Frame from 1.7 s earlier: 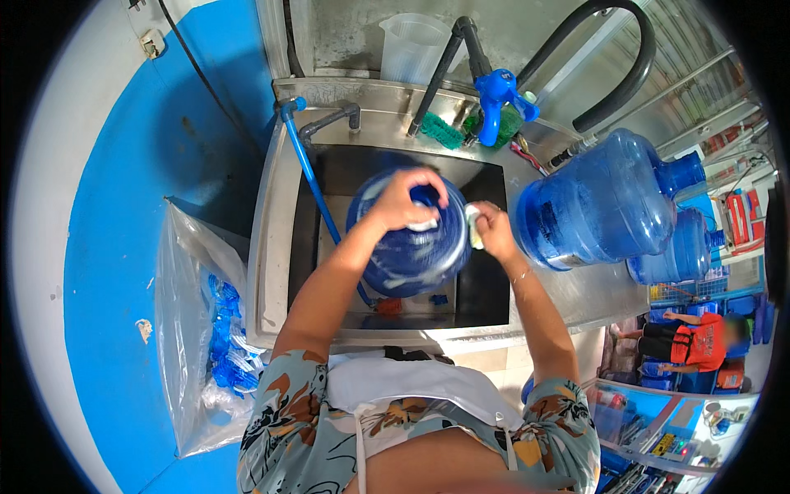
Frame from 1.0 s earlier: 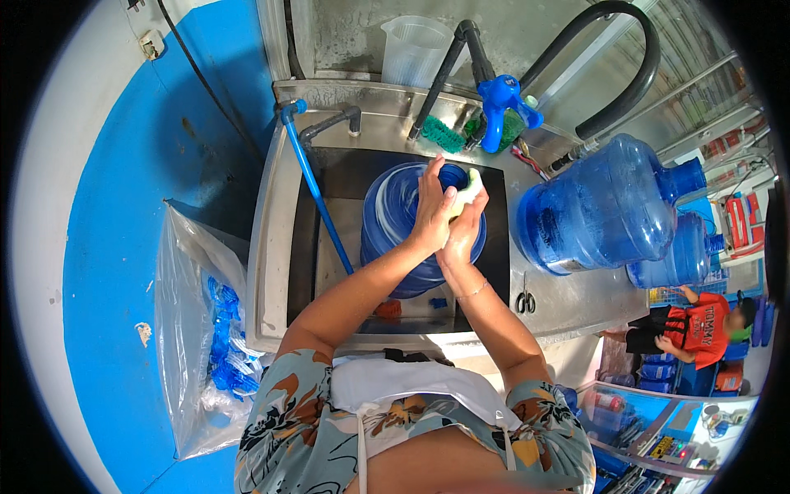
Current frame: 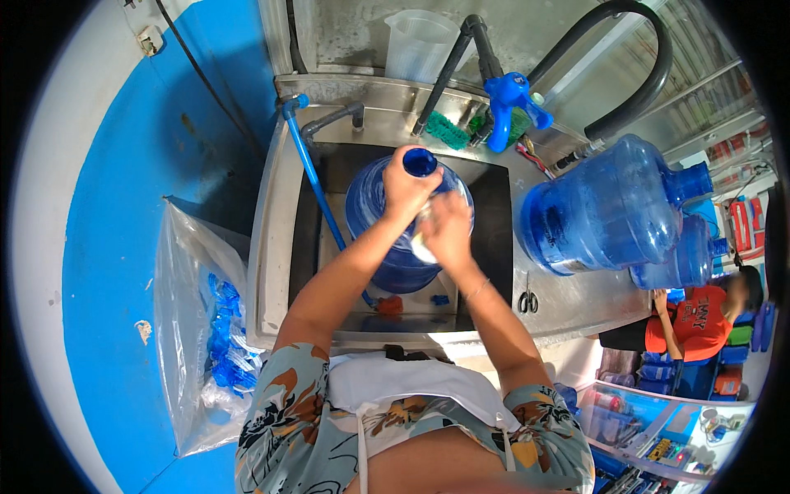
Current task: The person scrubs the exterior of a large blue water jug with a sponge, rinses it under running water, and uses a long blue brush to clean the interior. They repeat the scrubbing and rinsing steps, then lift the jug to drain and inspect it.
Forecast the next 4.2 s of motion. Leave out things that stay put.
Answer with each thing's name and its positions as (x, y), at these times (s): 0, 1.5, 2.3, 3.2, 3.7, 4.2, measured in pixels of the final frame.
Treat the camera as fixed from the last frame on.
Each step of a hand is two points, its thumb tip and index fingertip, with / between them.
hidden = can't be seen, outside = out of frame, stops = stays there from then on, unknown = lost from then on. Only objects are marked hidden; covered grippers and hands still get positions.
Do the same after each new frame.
large blue water jug: (405, 225) (386, 222) (391, 227) (478, 189) (478, 189) (399, 206)
yellow sponge: (423, 242) (413, 240) (442, 218) (426, 271) (423, 253) (417, 223)
left hand: (436, 168)/(418, 152) (389, 172)/(365, 165) (369, 195)/(358, 178) (529, 121)/(511, 78) (412, 123)/(391, 84) (357, 146)/(346, 145)
right hand: (432, 216)/(438, 199) (425, 246)/(419, 229) (440, 220)/(437, 215) (423, 273)/(430, 267) (433, 254)/(447, 255) (421, 228)/(426, 226)

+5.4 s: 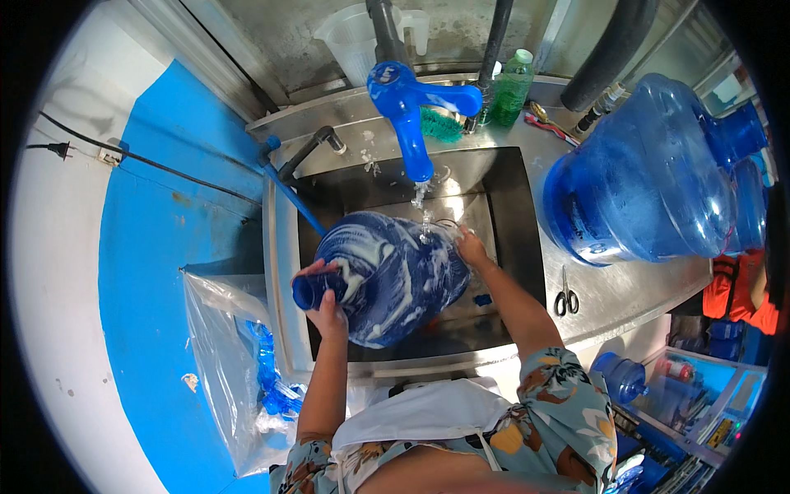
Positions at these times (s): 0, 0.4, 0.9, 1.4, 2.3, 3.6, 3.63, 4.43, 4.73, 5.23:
large blue water jug: (393, 277) (411, 275) (386, 255) (386, 266) (383, 265) (437, 285) (435, 286) (401, 259) (407, 263) (395, 268)
yellow sponge: (454, 233) (454, 232) (453, 229) (440, 204) (463, 215) (396, 212) (397, 208) (469, 238) (448, 222) (411, 196)
left hand: (327, 290)/(314, 272) (412, 303)/(409, 274) (343, 236)/(329, 227) (365, 270)/(350, 249) (381, 260)/(362, 245) (453, 310)/(462, 282) (448, 305)/(455, 276) (387, 254)/(372, 235) (401, 271)/(391, 246) (387, 290)/(379, 260)
right hand: (454, 241)/(456, 231) (450, 227)/(450, 224) (455, 230)/(457, 221) (437, 214)/(434, 206) (460, 214)/(450, 201) (413, 214)/(402, 213) (415, 209)/(404, 207) (461, 230)/(455, 225) (432, 198)/(425, 198) (411, 199)/(404, 198)

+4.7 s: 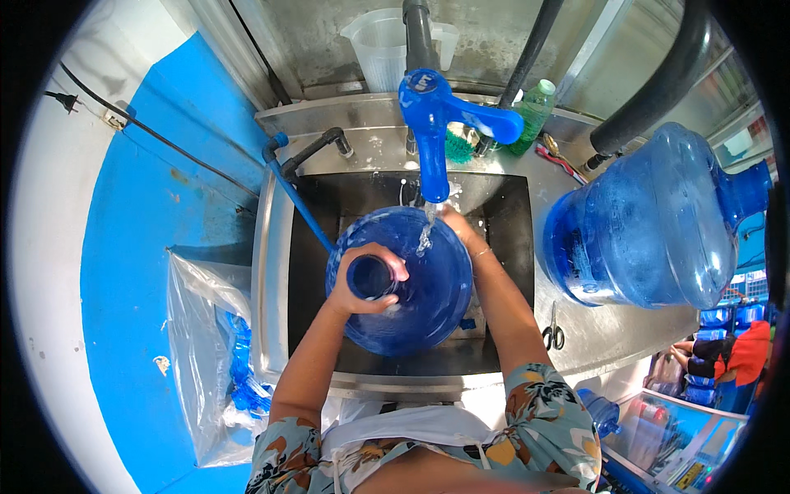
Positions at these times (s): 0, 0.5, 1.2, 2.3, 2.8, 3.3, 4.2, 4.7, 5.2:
large blue water jug: (400, 280) (387, 283) (395, 282) (368, 265) (362, 272) (366, 270) (396, 274) (410, 302) (390, 265)
yellow sponge: (444, 243) (410, 211) (453, 221) (459, 250) (459, 232) (456, 216) (482, 209) (475, 225) (428, 285)
left hand: (392, 287)/(387, 260) (375, 305)/(372, 273) (417, 270)/(415, 241) (365, 220)/(354, 209) (364, 269)/(354, 246) (369, 270)/(360, 248) (426, 261)/(416, 228) (469, 313)/(473, 286) (409, 186)/(384, 173)
right hand: (431, 216)/(425, 215) (410, 213)/(403, 212) (446, 220)/(446, 213) (455, 259)/(452, 247) (455, 236)/(446, 229) (445, 214)/(428, 208) (480, 209)/(469, 209) (465, 240)/(459, 227) (445, 284)/(436, 280)

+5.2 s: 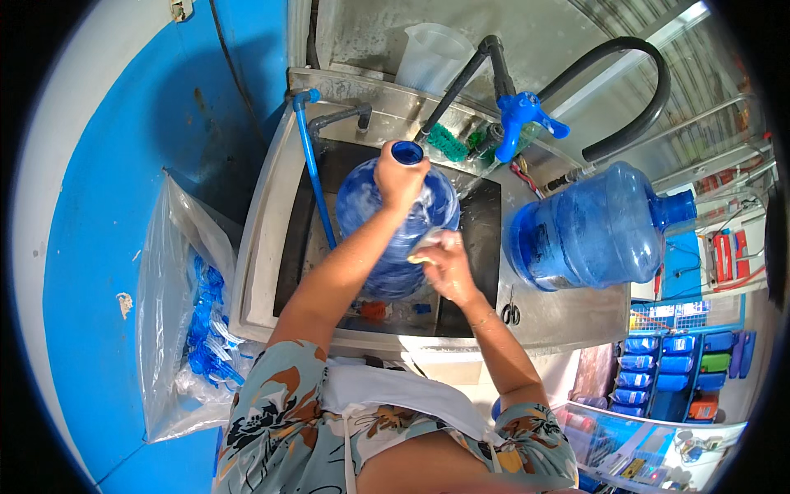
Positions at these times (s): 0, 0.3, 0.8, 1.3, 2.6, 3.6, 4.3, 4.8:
large blue water jug: (397, 226) (402, 227) (405, 231) (406, 244) (396, 234) (386, 228) (396, 254) (393, 271)
yellow sponge: (426, 248) (439, 225) (460, 206) (457, 208) (394, 196) hidden (506, 180) (506, 180)
left hand: (430, 164)/(411, 149) (456, 186)/(442, 165) (452, 189)/(434, 167) (439, 243)/(439, 222) (393, 267)/(403, 243) (387, 238)/(384, 212) (418, 268)/(418, 241) (416, 296)/(418, 273)
right hand: (441, 249)/(434, 244) (455, 219)/(455, 205) (456, 209)/(458, 199) (452, 210)/(448, 197) (395, 199)/(386, 193) (489, 195)/(492, 196) (573, 114)/(530, 98) (462, 197)/(451, 199)

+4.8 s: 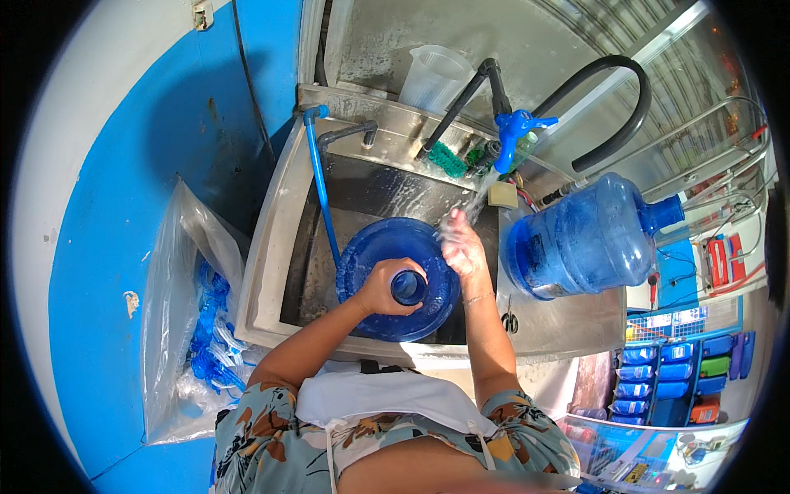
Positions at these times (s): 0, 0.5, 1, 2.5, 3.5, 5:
large blue water jug: (397, 279) (393, 280) (389, 246) (430, 263) (423, 248) (411, 234)
long blue brush with orange bristles: (327, 220) (327, 220) (327, 220) (327, 220) (327, 220) (395, 193)
left hand: (419, 303)/(422, 280) (415, 308)/(419, 282) (411, 212)/(400, 197) (443, 259)/(447, 220) (465, 246)/(462, 211) (382, 221)/(376, 211)
right hand: (462, 210)/(452, 212) (424, 113)/(429, 132) (412, 222)/(412, 199) (474, 260)/(470, 229) (466, 207)/(491, 200) (434, 277)/(420, 256)

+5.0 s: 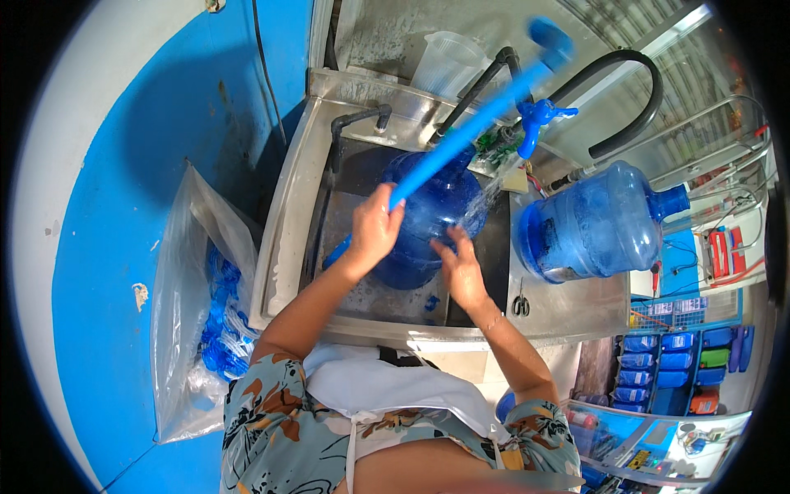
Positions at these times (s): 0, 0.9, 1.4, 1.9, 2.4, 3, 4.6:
large blue water jug: (430, 216) (385, 214) (433, 226) (440, 230) (439, 233) (439, 243) (434, 230)
long blue brush with orange bristles: (417, 175) (512, 259) (560, 264) (561, 271) (606, 256) (569, 239) (489, 189)
left hand: (401, 203)/(395, 193) (395, 216)/(391, 200) (474, 193)/(466, 165) (492, 224)/(490, 195) (503, 223)/(497, 199) (504, 241)/(503, 217) (485, 217)/(486, 186)
right hand: (450, 260)/(437, 239) (491, 246)/(496, 226) (549, 265)/(557, 246) (556, 281)/(560, 260) (574, 252)/(564, 233) (527, 238)/(520, 230) (505, 155)/(504, 176)

